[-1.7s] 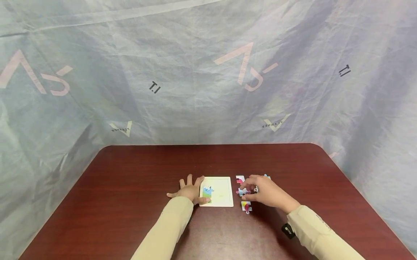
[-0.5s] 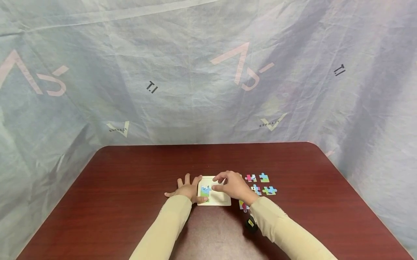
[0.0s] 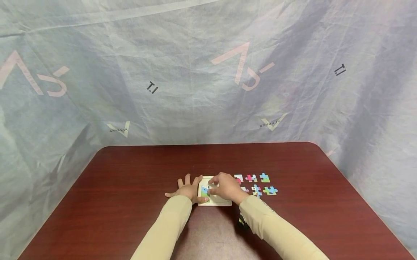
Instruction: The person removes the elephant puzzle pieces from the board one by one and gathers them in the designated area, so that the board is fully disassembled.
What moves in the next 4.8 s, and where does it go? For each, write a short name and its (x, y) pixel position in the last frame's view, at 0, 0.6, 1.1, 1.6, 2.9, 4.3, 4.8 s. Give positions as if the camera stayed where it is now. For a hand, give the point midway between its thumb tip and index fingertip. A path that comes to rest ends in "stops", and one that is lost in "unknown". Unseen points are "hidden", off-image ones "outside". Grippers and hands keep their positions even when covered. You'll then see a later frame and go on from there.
light blue puzzle piece: (205, 190) (206, 190) (205, 189) (206, 190) (219, 191) (242, 189) (253, 192)
right hand: (211, 189) (210, 191) (211, 190) (212, 189) (222, 193) (247, 189) (258, 194)

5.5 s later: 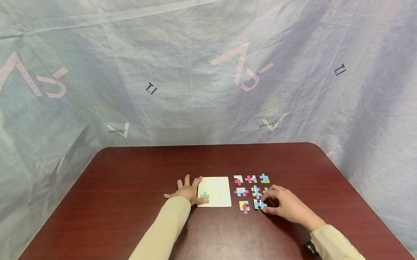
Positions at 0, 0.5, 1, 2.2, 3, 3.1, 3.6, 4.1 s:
right hand: (264, 206) (264, 208) (263, 200) (236, 196) (220, 193) (218, 193) (212, 196) (211, 197)

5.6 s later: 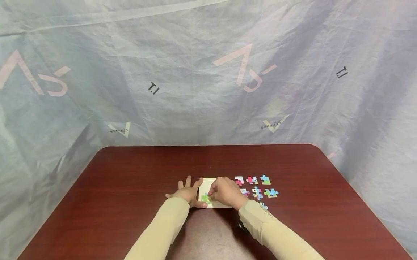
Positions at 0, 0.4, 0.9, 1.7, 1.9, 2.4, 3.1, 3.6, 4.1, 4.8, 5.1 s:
green corner puzzle piece: (206, 199) (206, 199) (206, 198) (218, 194) (218, 194) (218, 194) (221, 191) (234, 190) (249, 191) (267, 196) (272, 201)
right hand: (212, 198) (212, 198) (212, 198) (223, 192) (222, 193) (221, 195) (226, 192) (239, 191) (253, 193) (271, 198) (276, 203)

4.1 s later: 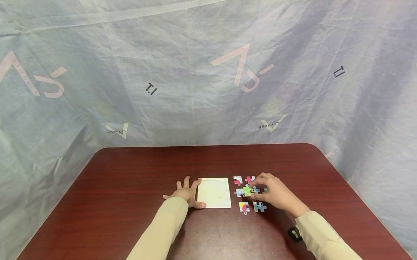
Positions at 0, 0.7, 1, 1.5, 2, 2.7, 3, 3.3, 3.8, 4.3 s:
green corner puzzle piece: (248, 191) (266, 196) (271, 201) (273, 207) stops
right hand: (252, 192) (270, 198) (275, 202) (277, 209) stops

